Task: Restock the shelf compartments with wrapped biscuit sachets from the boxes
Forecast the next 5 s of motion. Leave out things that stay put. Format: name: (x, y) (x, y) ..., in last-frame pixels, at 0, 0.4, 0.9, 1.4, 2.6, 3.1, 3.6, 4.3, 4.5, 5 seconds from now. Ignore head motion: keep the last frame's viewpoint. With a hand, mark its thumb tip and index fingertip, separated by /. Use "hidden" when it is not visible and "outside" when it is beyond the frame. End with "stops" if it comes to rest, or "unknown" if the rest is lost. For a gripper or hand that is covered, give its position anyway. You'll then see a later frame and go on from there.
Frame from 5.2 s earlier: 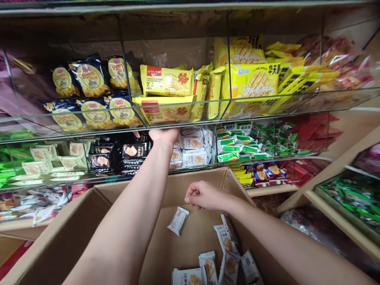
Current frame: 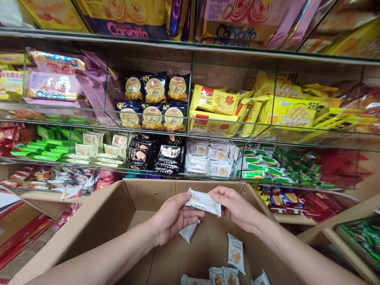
white biscuit sachet: (203, 203) (206, 209) (210, 205) (213, 169) hidden hidden hidden hidden hidden hidden
white biscuit sachet: (189, 230) (189, 230) (189, 230) (189, 230) (189, 230) (189, 230) (189, 230) (189, 230) (188, 225) (183, 210)
left hand: (194, 194)/(200, 199) (202, 201)/(208, 200) (205, 210)/(198, 184) (208, 175)/(208, 175) (197, 129)/(202, 119) (198, 127)/(203, 115) (195, 124)/(200, 116) (198, 247)/(204, 245) (182, 248)/(195, 247) (181, 210)/(184, 203)
right hand: (211, 193)/(211, 199) (213, 205)/(210, 197) (215, 202)/(212, 198) (227, 185)/(224, 187) (220, 209)/(220, 212) (224, 212)/(223, 213) (219, 220)/(219, 221) (201, 217)/(197, 209) (190, 238)/(182, 224) (186, 220)/(183, 203)

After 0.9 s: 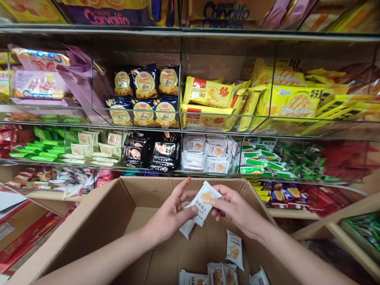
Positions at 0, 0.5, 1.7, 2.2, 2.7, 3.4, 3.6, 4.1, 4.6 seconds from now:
white biscuit sachet: (203, 203) (206, 166) hidden hidden hidden hidden hidden hidden hidden
white biscuit sachet: (188, 227) (188, 227) (188, 227) (188, 227) (188, 227) (188, 227) (185, 222) (179, 207) (182, 191)
left hand: (197, 209)/(192, 181) (201, 172)/(202, 172) (192, 124)/(196, 114) (193, 122)/(197, 109) (189, 120)/(194, 111) (192, 245)/(199, 243) (177, 246)/(191, 244) (176, 208)/(180, 201) (173, 191)/(175, 191)
right hand: (209, 200)/(207, 196) (221, 183)/(218, 184) (215, 207)/(216, 209) (220, 209)/(218, 211) (215, 217)/(215, 219) (198, 214)/(194, 207) (187, 234)/(180, 221) (182, 218)/(179, 201) (184, 193)/(184, 189)

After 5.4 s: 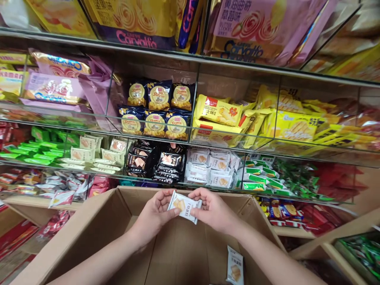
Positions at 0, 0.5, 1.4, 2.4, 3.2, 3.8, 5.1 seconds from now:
white biscuit sachet: (185, 207) (180, 206) (177, 217) (178, 217) (182, 201) (182, 201) hidden
white biscuit sachet: (197, 173) (195, 173) (187, 192) (196, 159) stops
left hand: (181, 209)/(177, 193) (178, 207)/(175, 194) (175, 205)/(179, 196) (175, 210)/(178, 199) (174, 197)/(178, 198) (181, 205)/(182, 200) (185, 224)/(184, 223)
right hand: (191, 210)/(189, 199) (202, 174)/(199, 167) (194, 203)/(186, 195) (202, 160)/(200, 154) (187, 202)/(195, 189) (186, 209)/(187, 200) (210, 150)/(208, 151)

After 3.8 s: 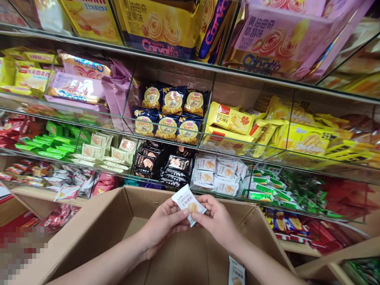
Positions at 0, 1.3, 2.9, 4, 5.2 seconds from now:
white biscuit sachet: (189, 204) hidden (227, 168) hidden hidden
left hand: (189, 209)/(189, 203) (192, 228)/(190, 227) (184, 266)/(187, 255) (187, 217)/(188, 218) (190, 253)/(190, 249)
right hand: (193, 213)/(195, 204) (218, 156)/(215, 156) outside (223, 167)/(225, 161) (212, 157)/(214, 157)

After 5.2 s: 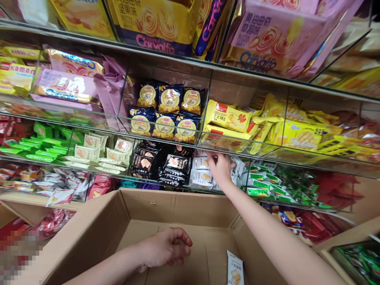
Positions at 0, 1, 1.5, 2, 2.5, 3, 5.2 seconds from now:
white biscuit sachet: hidden hidden hidden hidden (195, 230) (197, 227) (226, 184)
left hand: (191, 252)/(191, 248) (185, 261)/(190, 255) (182, 268)/(190, 259) (186, 274)/(189, 259) (194, 233)/(193, 230) (196, 229)/(192, 223) (176, 282)/(184, 266)
right hand: (210, 155)/(212, 155) (196, 167)/(202, 152) outside/(215, 278) (207, 281)/(211, 284) (200, 233)/(201, 228) (203, 229)/(199, 223) unknown

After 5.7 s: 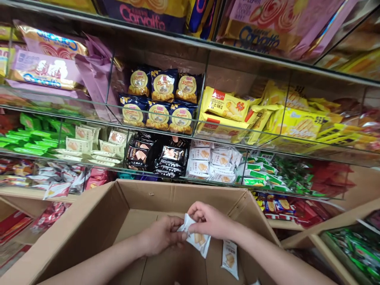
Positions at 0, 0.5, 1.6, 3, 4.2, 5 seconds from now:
white biscuit sachet: (195, 235) (193, 217) (220, 159) stops
white biscuit sachet: (230, 257) (230, 257) (230, 257) (236, 271) (192, 218) (186, 211)
left hand: (192, 237)/(193, 237) (184, 209)/(189, 219) (184, 210)/(183, 214) (188, 249)/(187, 247) (188, 221)/(188, 220) (187, 207)/(189, 208)
right hand: (190, 233)/(188, 218) (196, 218)/(195, 212) (229, 159)/(226, 156) (238, 269)/(220, 252) (200, 218)/(203, 207) (198, 218)/(201, 207)

